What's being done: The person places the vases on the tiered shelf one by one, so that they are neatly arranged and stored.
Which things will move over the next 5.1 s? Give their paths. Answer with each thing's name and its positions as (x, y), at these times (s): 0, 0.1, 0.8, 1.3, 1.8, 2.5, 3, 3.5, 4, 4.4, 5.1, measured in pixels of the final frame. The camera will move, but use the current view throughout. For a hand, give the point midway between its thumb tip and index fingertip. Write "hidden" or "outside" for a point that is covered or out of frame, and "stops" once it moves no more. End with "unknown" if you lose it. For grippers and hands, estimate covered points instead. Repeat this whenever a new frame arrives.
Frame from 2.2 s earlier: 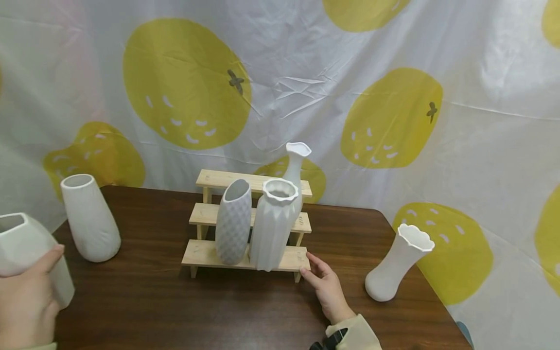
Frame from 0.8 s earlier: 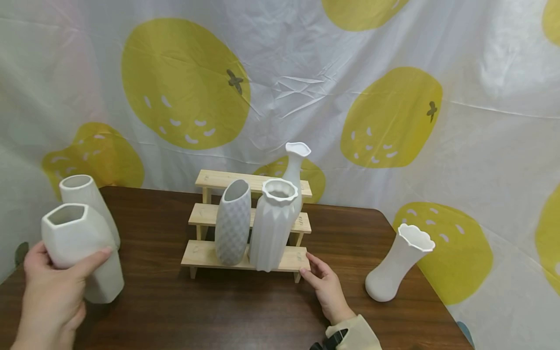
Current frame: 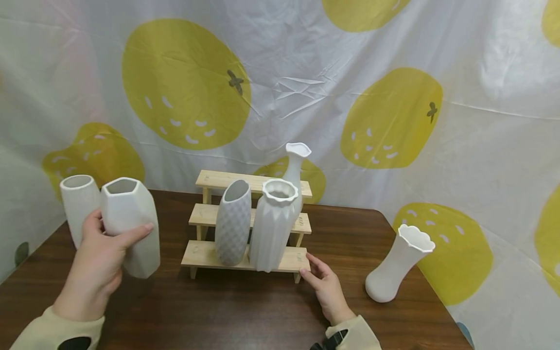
white faceted vase with pentagonal mouth: (133, 220) (136, 216) (167, 189) (186, 174) (206, 168) (224, 168) (228, 167) stops
left hand: (150, 211) (153, 206) (178, 180) (196, 168) (213, 162) (234, 165) (238, 164) (240, 163) (239, 163) (229, 160) (194, 170)

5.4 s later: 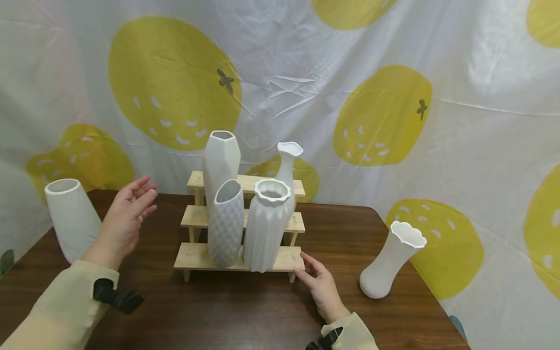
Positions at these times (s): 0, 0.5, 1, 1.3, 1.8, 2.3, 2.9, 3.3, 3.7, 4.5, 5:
smooth white tapered vase: (74, 222) (74, 222) (74, 222) (77, 217) (78, 216) (81, 213) (103, 197) (127, 181) (146, 160) (175, 133) (190, 129)
left hand: (165, 183) (89, 191) (82, 209) (95, 213) (97, 215) (104, 209) (123, 192) (144, 177) (160, 158) (188, 134) (203, 131)

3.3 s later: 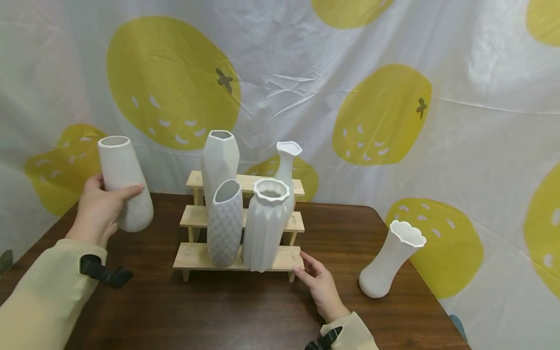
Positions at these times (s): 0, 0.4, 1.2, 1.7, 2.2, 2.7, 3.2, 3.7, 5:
smooth white tapered vase: (125, 181) (143, 160) (173, 133) (188, 129) (198, 129) (202, 130) stops
left hand: (143, 176) (159, 158) (187, 133) (202, 131) (210, 133) (215, 135) (217, 135) (209, 133) (176, 221)

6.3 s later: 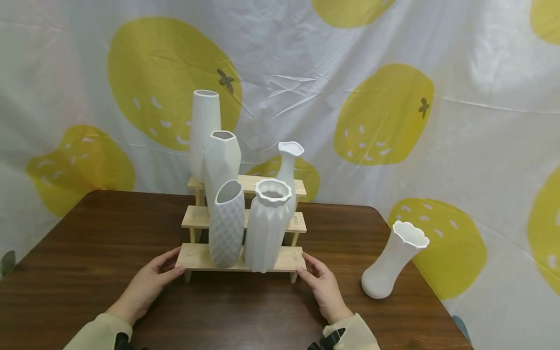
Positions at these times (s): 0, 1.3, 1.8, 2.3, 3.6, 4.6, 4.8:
white flared vase with scalloped rim: (393, 260) (393, 260) (395, 256) (395, 257) (395, 256) (374, 245) (370, 241)
right hand: (303, 255) (408, 245) (395, 245) (387, 246) (387, 246) (370, 237) (366, 233)

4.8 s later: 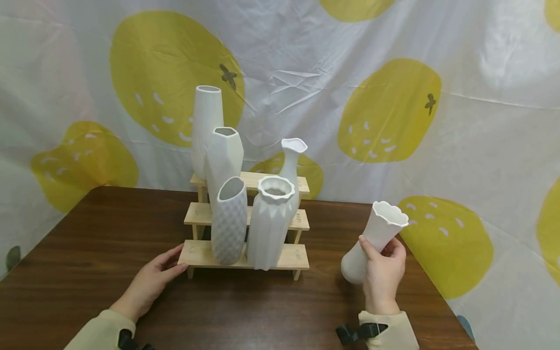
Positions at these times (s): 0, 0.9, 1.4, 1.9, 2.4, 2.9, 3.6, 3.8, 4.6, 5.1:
white flared vase with scalloped rim: (374, 239) (360, 215) (357, 200) (353, 187) (348, 171) (344, 159) (339, 147) (338, 144) (321, 138) (313, 136)
right hand: (370, 231) (357, 207) (353, 194) (349, 181) (345, 167) (340, 156) (337, 144) (335, 141) (317, 136) (309, 136)

